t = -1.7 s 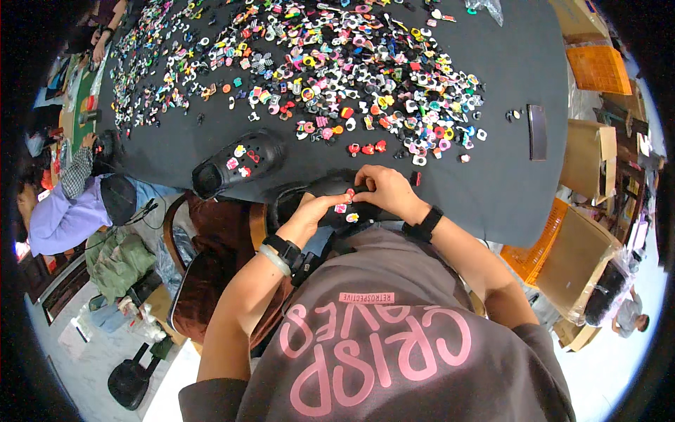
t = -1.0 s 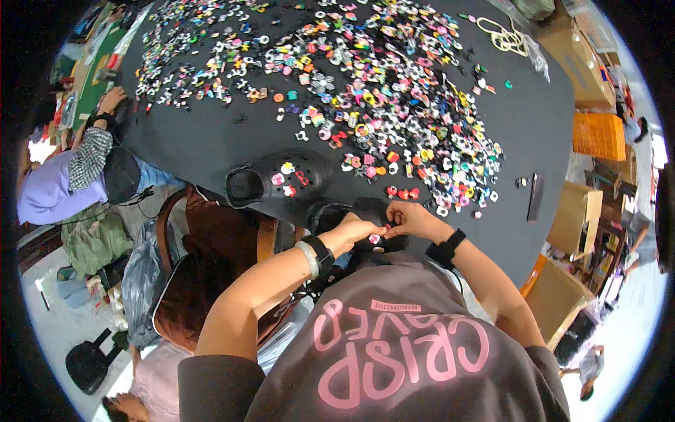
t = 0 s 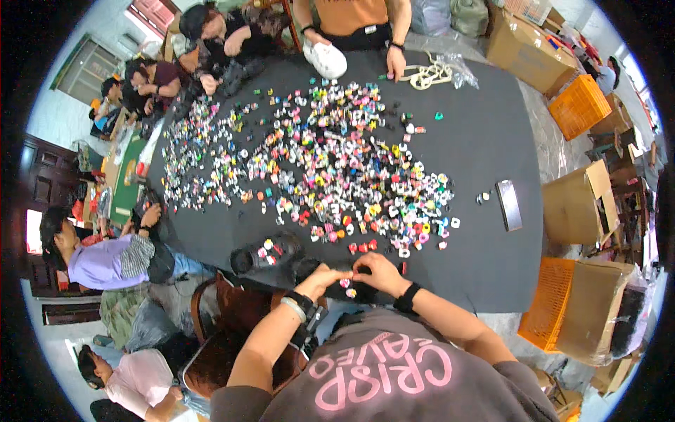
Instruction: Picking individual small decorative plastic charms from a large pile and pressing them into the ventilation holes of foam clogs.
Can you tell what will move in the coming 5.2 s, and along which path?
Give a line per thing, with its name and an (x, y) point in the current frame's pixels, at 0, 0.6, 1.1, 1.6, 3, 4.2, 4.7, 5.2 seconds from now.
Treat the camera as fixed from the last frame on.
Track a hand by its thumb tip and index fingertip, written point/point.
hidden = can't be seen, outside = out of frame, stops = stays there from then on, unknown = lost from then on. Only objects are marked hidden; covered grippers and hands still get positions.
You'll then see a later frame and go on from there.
black foam clog: (337, 282) (346, 278) (346, 279) (345, 275) (344, 275) (348, 277) (335, 278) (324, 270)
left hand: (354, 274)/(354, 269) (363, 271)/(367, 274) (361, 274)/(362, 273) (361, 272)/(358, 271) (368, 272)/(368, 266) (363, 274)/(368, 270) (355, 278)/(354, 273) (346, 275)/(349, 270)
right hand: (357, 277)/(361, 269) (362, 280)/(369, 257) (361, 274)/(365, 256) (363, 271)/(365, 258) (375, 273)/(374, 257) (369, 274)/(367, 259) (354, 279)/(357, 260) (352, 279)/(352, 261)

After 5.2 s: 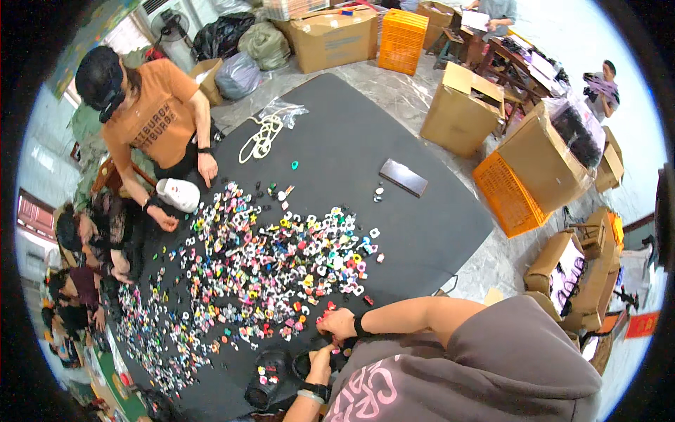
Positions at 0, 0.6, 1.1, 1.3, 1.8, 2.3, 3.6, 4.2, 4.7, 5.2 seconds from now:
black foam clog: (314, 356) (305, 359) (306, 361) (308, 361) (331, 354) (339, 339) (338, 341) (337, 333) (337, 341) (333, 350)
right hand: (340, 343)/(326, 331) (336, 349)/(319, 333) (330, 347)/(322, 332) (332, 344)/(329, 331) (340, 342)/(351, 336) (360, 316)/(361, 308) (351, 319)/(337, 305) (349, 316)/(331, 307) (350, 325)/(332, 319) (355, 324)/(346, 319)

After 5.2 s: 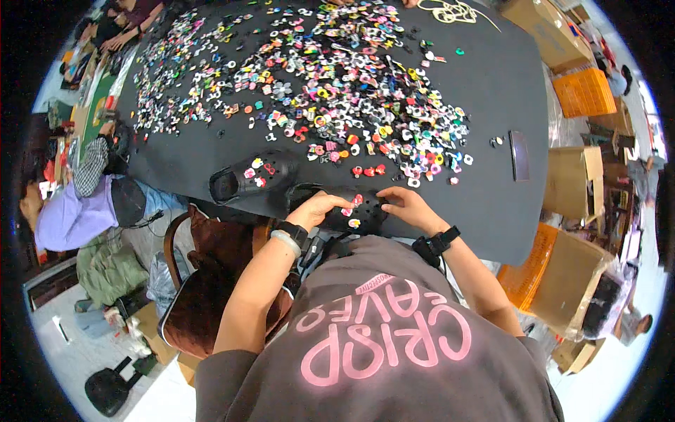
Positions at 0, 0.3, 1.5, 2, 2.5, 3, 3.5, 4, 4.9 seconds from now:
left hand: (351, 207)/(355, 198) (354, 207)/(356, 198) (351, 199)/(354, 199) (345, 182)/(354, 188) (350, 187)/(357, 191) (346, 187)/(352, 190) (344, 183)/(352, 185) (355, 189)/(362, 182) (353, 184)/(362, 179)
right hand: (384, 207)/(379, 196) (387, 213)/(384, 203) (361, 208)/(368, 190) (359, 207)/(365, 188) (356, 205)/(362, 190) (358, 205)/(357, 200) (354, 202)/(352, 194) (368, 202)/(369, 194) (364, 200)/(367, 193)

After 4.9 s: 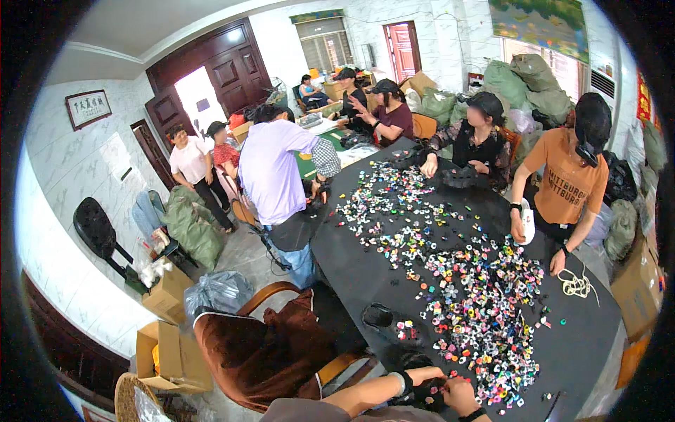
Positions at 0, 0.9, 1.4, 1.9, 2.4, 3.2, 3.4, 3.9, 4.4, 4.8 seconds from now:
black foam clog: (426, 382) (430, 382) (432, 385) (438, 384) (440, 379) (426, 384) (431, 386) (424, 385) (451, 377) (478, 379)
red plastic charm: hidden hidden hidden hidden hidden hidden hidden hidden (462, 384) (479, 386)
left hand: (440, 379)/(447, 379) (437, 383)/(447, 380) (438, 387)/(450, 380) (452, 378)/(449, 381) (448, 368)/(446, 371) (435, 388)/(442, 383) (448, 383)/(447, 384) (424, 387)/(438, 385) (464, 386)/(469, 378) (474, 385)/(483, 366)
right hand: (443, 391)/(448, 388) (445, 395)/(446, 385) (446, 391)/(454, 384) (446, 391)/(455, 382) (453, 387)/(460, 380) (442, 390)/(451, 384) (441, 391)/(453, 385) (437, 391)/(446, 385) (481, 391)/(486, 379) (496, 405)/(517, 376)

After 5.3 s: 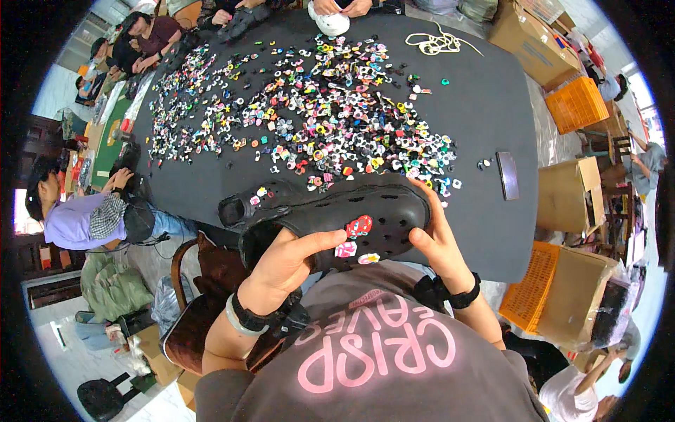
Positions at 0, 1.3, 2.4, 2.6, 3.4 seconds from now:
right hand: (406, 235)/(413, 178) (363, 228)/(370, 203) (340, 221)/(345, 209) (339, 219)/(345, 209) (335, 229)/(340, 216)

